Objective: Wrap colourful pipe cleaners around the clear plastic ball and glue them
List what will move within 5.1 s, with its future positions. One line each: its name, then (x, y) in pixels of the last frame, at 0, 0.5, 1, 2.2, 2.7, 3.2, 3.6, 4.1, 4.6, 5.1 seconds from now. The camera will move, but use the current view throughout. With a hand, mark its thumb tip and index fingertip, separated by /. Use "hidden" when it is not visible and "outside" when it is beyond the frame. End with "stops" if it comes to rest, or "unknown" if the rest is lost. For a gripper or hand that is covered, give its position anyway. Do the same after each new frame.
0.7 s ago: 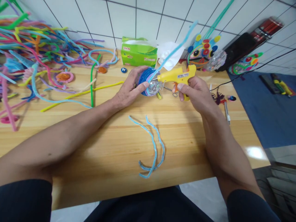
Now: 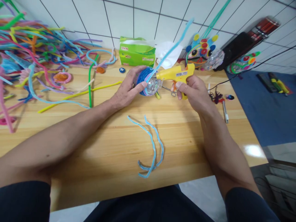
yellow hot glue gun: (178, 74) (179, 73) (178, 74) (186, 75) (180, 73) stops
long light blue pipe cleaner: (172, 50) (171, 49) (172, 50) (171, 53) (174, 55) (173, 54) (171, 57) (170, 65) (170, 67) (167, 66)
left hand: (144, 89)/(146, 68) (143, 90)/(146, 68) (144, 89)/(147, 68) (146, 87)/(149, 68) (145, 81)/(148, 88) (148, 84)/(150, 68) stops
right hand: (172, 81)/(174, 84) (173, 81)/(175, 83) (173, 81)/(174, 83) (183, 80)/(188, 78) unknown

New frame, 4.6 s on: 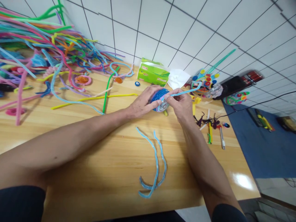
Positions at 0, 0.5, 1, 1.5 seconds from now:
long light blue pipe cleaner: (184, 93) (181, 91) (179, 92) (177, 93)
right hand: (164, 96)/(167, 97) (164, 98)/(169, 90) (163, 99)/(166, 89) (161, 97)/(164, 89)

